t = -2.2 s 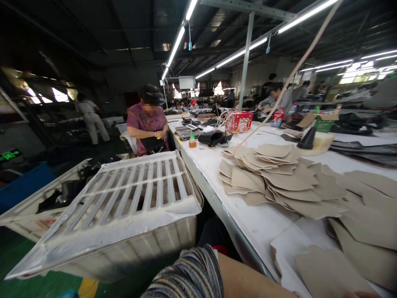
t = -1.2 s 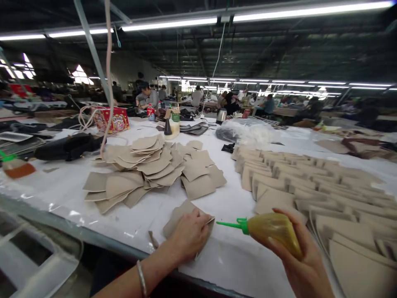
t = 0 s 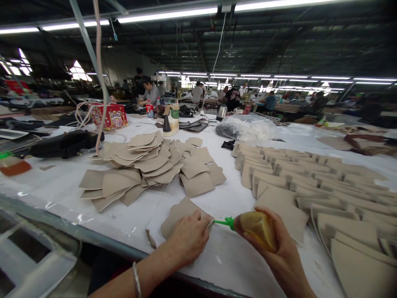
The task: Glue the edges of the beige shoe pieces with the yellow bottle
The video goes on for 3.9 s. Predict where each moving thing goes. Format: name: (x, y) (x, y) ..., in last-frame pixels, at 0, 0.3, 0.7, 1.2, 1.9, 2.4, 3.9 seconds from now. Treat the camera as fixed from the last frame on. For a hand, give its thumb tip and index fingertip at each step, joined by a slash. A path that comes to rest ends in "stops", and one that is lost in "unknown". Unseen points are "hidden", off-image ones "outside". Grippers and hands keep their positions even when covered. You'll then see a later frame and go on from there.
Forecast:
yellow glue bottle with green nozzle: (256, 229) (256, 234) (256, 234) (256, 236) (254, 248) (252, 256) (256, 242)
right hand: (248, 229)/(256, 211) (249, 234)/(258, 214) (252, 234)/(258, 215) (251, 239)/(256, 219) (249, 254)/(255, 230) (248, 264)/(251, 235) (249, 248)/(258, 226)

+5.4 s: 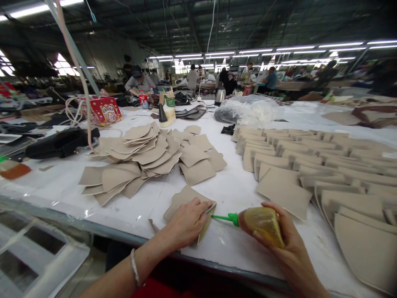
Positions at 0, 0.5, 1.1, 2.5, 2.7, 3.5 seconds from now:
yellow glue bottle with green nozzle: (261, 225) (258, 234) (263, 232) hidden outside (316, 180)
small stack of beige shoe pieces: (189, 211) (189, 212) (190, 212) (307, 209) (307, 208) (290, 190)
left hand: (205, 210)/(215, 204) (205, 210)/(215, 203) (205, 212)/(215, 204) (286, 216)/(284, 222) (276, 199)/(271, 190) (272, 187)/(259, 170)
right hand: (255, 228)/(264, 208) (255, 231)/(260, 210) (264, 234)/(263, 212) unknown

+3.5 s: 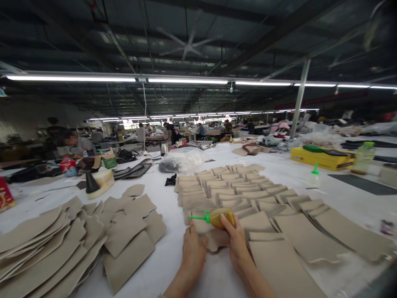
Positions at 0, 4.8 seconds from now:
right hand: (222, 214)/(223, 209) (280, 282)/(276, 254)

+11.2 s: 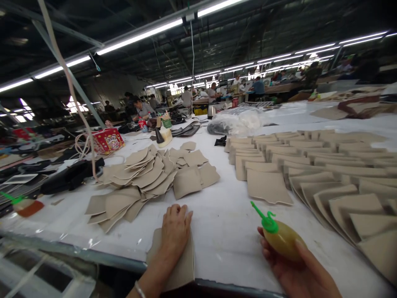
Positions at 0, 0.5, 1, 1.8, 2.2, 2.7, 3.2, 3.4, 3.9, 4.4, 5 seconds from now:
yellow glue bottle with green nozzle: (283, 240) (280, 242) (270, 228) (262, 224) (240, 218) (235, 219) (240, 217) (241, 222) (240, 221) (242, 226) (241, 236)
small stack of beige shoe pieces: (172, 258) (190, 233) (175, 239) (180, 224) (184, 220) (183, 222) stops
left hand: (191, 211)/(190, 207) (217, 209)/(212, 209) (195, 240)/(193, 225) (196, 220)/(203, 218) (201, 220)/(207, 221) (202, 221)/(209, 220) (200, 224)/(208, 224) (199, 224)/(208, 224) (199, 224)/(210, 216) stops
right hand: (291, 236)/(277, 225) (288, 234)/(275, 225) (274, 223)/(265, 211) (253, 223)/(260, 203) (230, 220)/(238, 200) (226, 223)/(230, 203) (232, 220)/(239, 202) (233, 222)/(240, 205) (233, 223)/(240, 207) (234, 229)/(240, 210) (233, 241)/(240, 221)

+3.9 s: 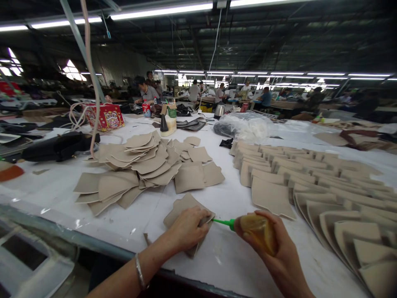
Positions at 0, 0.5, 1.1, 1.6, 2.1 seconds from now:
yellow glue bottle with green nozzle: (256, 231) (255, 236) (254, 246) (248, 257) (253, 237)
right hand: (249, 231)/(256, 215) (246, 237)/(253, 218) (245, 250)/(252, 230) (246, 254)/(250, 230) (247, 238)/(253, 220)

